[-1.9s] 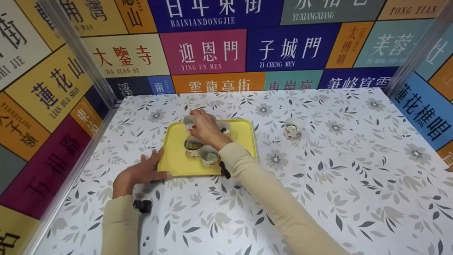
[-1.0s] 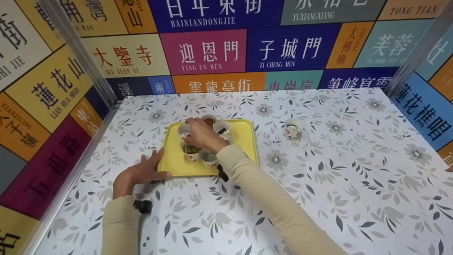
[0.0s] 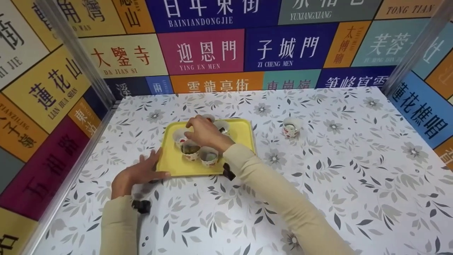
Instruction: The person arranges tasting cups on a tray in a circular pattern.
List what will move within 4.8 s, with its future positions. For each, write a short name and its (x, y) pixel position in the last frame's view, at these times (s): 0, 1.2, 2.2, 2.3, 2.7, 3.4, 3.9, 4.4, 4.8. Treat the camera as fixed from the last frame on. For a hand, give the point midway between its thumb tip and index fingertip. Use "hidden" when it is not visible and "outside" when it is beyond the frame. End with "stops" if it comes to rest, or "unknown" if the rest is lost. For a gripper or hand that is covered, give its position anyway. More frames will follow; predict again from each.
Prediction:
right hand: (191, 128) (234, 115) (279, 110) (280, 109) (290, 107) (293, 115) (294, 118) stops

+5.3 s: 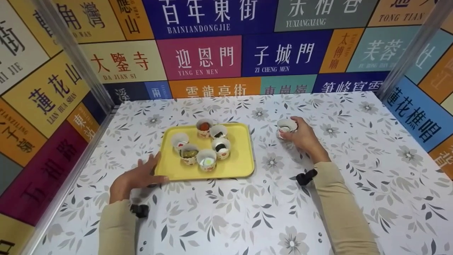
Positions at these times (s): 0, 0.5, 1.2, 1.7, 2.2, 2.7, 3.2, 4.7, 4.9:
small paper cup with white and green sample: (287, 128) (281, 129) (271, 132) (266, 132) (259, 134) (251, 137) (240, 140) (207, 128) (201, 127)
right hand: (291, 121) (285, 123) (275, 125) (270, 125) (263, 127) (254, 132) (242, 135) (210, 123) (204, 122)

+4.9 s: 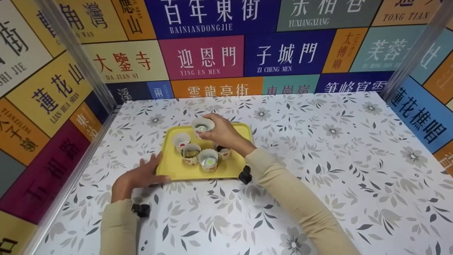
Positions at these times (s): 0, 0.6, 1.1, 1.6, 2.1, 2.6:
small paper cup with white and green sample: (202, 127) (188, 122) (189, 121) (188, 124) (188, 129) (189, 131)
right hand: (206, 122) (193, 117) (194, 116) (193, 119) (195, 122) (198, 121)

